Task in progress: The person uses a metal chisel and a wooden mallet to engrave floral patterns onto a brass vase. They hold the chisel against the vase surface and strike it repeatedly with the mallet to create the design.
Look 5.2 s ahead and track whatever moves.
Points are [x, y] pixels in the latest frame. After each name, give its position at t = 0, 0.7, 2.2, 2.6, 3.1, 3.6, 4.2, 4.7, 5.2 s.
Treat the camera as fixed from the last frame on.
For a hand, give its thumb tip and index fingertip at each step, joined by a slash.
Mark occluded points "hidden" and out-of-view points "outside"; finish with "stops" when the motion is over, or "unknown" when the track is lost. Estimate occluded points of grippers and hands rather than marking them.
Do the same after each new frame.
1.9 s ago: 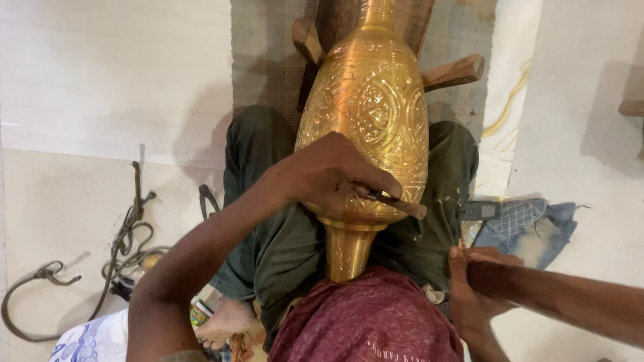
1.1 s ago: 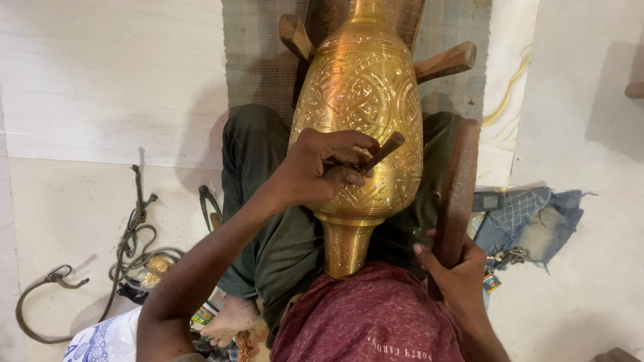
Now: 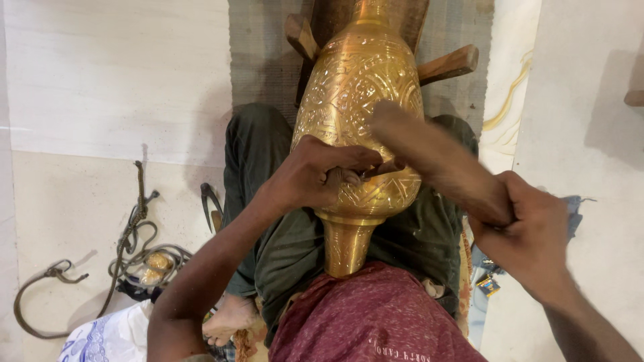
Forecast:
wooden mallet stick: [441, 164] [457, 139] [427, 145] [408, 150] [503, 123] [412, 150] [440, 165] [522, 173] [470, 184]
left hand: [352, 186]/[376, 154] [347, 175]/[375, 155] [341, 167]/[376, 153] [344, 168]/[376, 152] [347, 167]/[373, 147] [336, 162]/[373, 146] [339, 181]/[377, 154] [348, 167]/[378, 149] [342, 169]/[377, 151]
right hand: [473, 215]/[484, 200] [461, 196]/[479, 190] [461, 197]/[471, 181] [458, 203]/[468, 180] [459, 204]/[475, 190] [459, 214]/[473, 195] [470, 207]/[483, 196] [481, 209]/[497, 206] [497, 233]/[508, 215]

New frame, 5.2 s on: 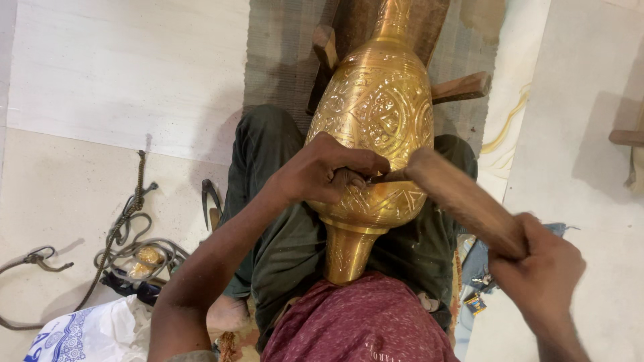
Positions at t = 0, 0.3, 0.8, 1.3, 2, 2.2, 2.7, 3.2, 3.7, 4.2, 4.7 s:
metal chisel: [389, 177] [389, 177] [388, 176] [385, 175] [383, 181] [382, 182] [337, 129] [348, 153] [353, 154] [356, 154] [360, 154]
wooden mallet stick: [467, 203] [501, 208] [484, 202] [477, 200] [562, 234] [539, 230] [471, 235] [409, 203] [418, 77] [395, 72] [392, 87]
left hand: [348, 177]/[386, 163] [348, 177]/[384, 163] [351, 170]/[385, 158] [337, 191]/[382, 161] [338, 184]/[383, 164] [336, 188]/[381, 169] [345, 159]/[342, 124] [337, 171]/[350, 141] [351, 172]/[354, 146] [348, 167]/[354, 153] [350, 165]/[358, 146]
right hand: [490, 252]/[502, 236] [483, 235]/[505, 236] [484, 240]/[493, 234] [488, 241]/[504, 244] [484, 227]/[499, 227] [478, 225]/[486, 246] [410, 257]/[420, 255] [399, 252]/[414, 239] [441, 177]/[455, 147] [459, 183]/[455, 147] [455, 184]/[468, 161]

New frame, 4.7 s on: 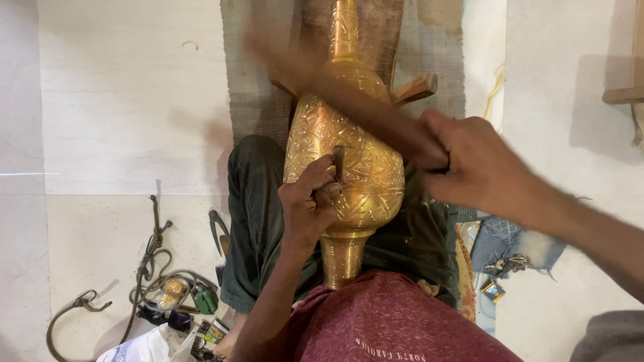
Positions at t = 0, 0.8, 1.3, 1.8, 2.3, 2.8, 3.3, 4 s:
metal chisel: [339, 165] [346, 166] [352, 166] [357, 166] [362, 171] [369, 170] [374, 171] [374, 175]
wooden mallet stick: [351, 102] [364, 134] [376, 119] [385, 126] [381, 144] [426, 111] [407, 149] [430, 147]
left hand: [333, 177]/[335, 159] [330, 179]/[339, 155] [334, 177]/[344, 153] [335, 177]/[347, 161] [338, 179]/[356, 160] [345, 185]/[359, 160] [341, 182]/[367, 161] [348, 184]/[366, 165]
right hand: [427, 179]/[434, 155] [444, 196]/[439, 153] [438, 195]/[443, 165] [444, 195]/[450, 170] [443, 204]/[442, 177] [440, 192]/[450, 165] [453, 214]/[452, 188] [441, 207]/[449, 192]

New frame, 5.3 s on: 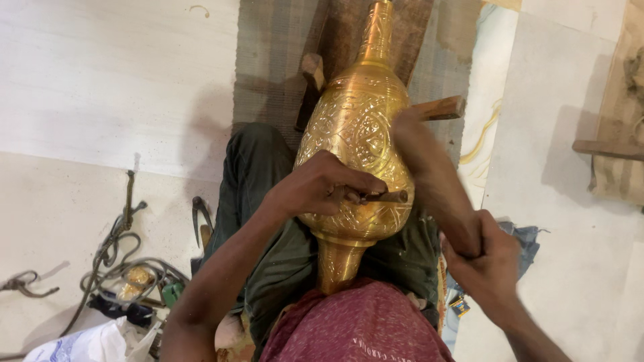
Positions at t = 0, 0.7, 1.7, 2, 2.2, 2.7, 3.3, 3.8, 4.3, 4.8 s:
metal chisel: [384, 197] [382, 197] [376, 204] [343, 162] [361, 178] [351, 175] [347, 180] [351, 181] stops
wooden mallet stick: [438, 181] [433, 200] [480, 215] [421, 202] [430, 219] [401, 201] [435, 105] [364, 146] [372, 127] [377, 148]
left hand: [339, 205]/[380, 185] [338, 200]/[376, 183] [330, 202]/[368, 191] [349, 185]/[353, 153] [360, 202]/[361, 168] [342, 192]/[351, 168] [342, 190]/[347, 174] [340, 191]/[349, 171] [343, 188]/[348, 170] [338, 188]/[351, 169]
right hand: [447, 235]/[466, 231] [443, 255]/[456, 242] [436, 238]/[448, 252] [404, 254]/[415, 242] [389, 253]/[399, 249] [390, 238]/[397, 234] [422, 192]/[430, 180] [444, 202]/[441, 187] [438, 198]/[440, 184] [440, 203]/[446, 182]

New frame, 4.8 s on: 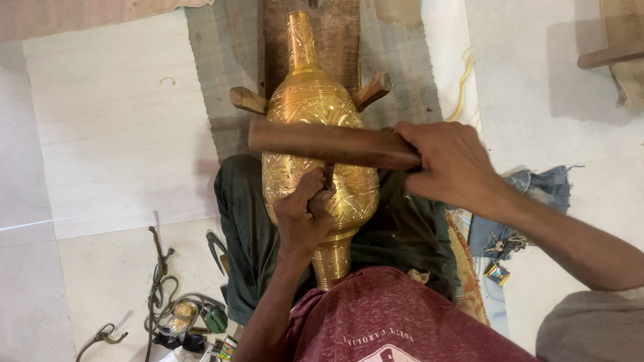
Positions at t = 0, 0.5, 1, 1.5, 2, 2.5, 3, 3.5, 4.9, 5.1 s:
metal chisel: [328, 177] [333, 172] [338, 176] [345, 173] [352, 172] [356, 174] [359, 176] [360, 179] [329, 185] [333, 185]
wooden mallet stick: [335, 145] [352, 119] [351, 146] [388, 111] [368, 148] [379, 142] [449, 115] [393, 155] [334, 155] [325, 157]
left hand: [317, 191]/[321, 171] [325, 196]/[326, 168] [320, 189]/[329, 164] [328, 188]/[336, 165] [322, 196]/[341, 169] [325, 197]/[347, 170] [328, 189]/[351, 168] [327, 196]/[356, 168] [321, 193]/[321, 172] [323, 188]/[330, 178]
right hand: [414, 176]/[411, 154] [400, 178]/[410, 167] [416, 179]/[415, 156] [410, 174]/[419, 168] [418, 188]/[422, 170] [417, 187]/[422, 174] [418, 183]/[425, 184] [430, 202]/[434, 189] [419, 161]/[411, 142] [415, 163]/[409, 148]

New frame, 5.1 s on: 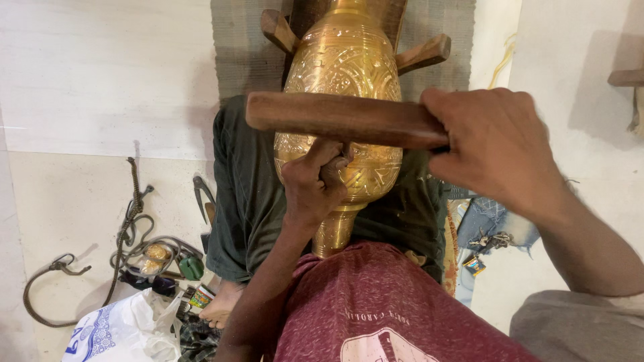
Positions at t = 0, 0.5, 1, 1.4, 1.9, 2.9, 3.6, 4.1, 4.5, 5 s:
metal chisel: [346, 151] [349, 141] [354, 137] [357, 138] [360, 140] [365, 143] [229, 152] [244, 86] [245, 86] [248, 89]
wooden mallet stick: [347, 119] [355, 97] [371, 60] [396, 58] [423, 58] [443, 57] [445, 184] [438, 183] [429, 187] [437, 191]
left hand: [335, 152]/[345, 142] [332, 160]/[340, 128] [335, 157]/[347, 128] [339, 160]/[345, 133] [334, 151]/[349, 131] [333, 156]/[354, 133] [250, 158]/[233, 143] [255, 81]/[241, 50] [254, 84]/[241, 52] [255, 86]/[248, 61]
right hand: [443, 145]/[442, 128] [448, 144]/[447, 119] [428, 142]/[444, 131] [421, 138]/[451, 133] [425, 134]/[431, 117] [430, 132]/[447, 130] [406, 206]/[416, 201] [389, 208]/[401, 201] [388, 215]/[395, 209] [393, 220]/[401, 211]

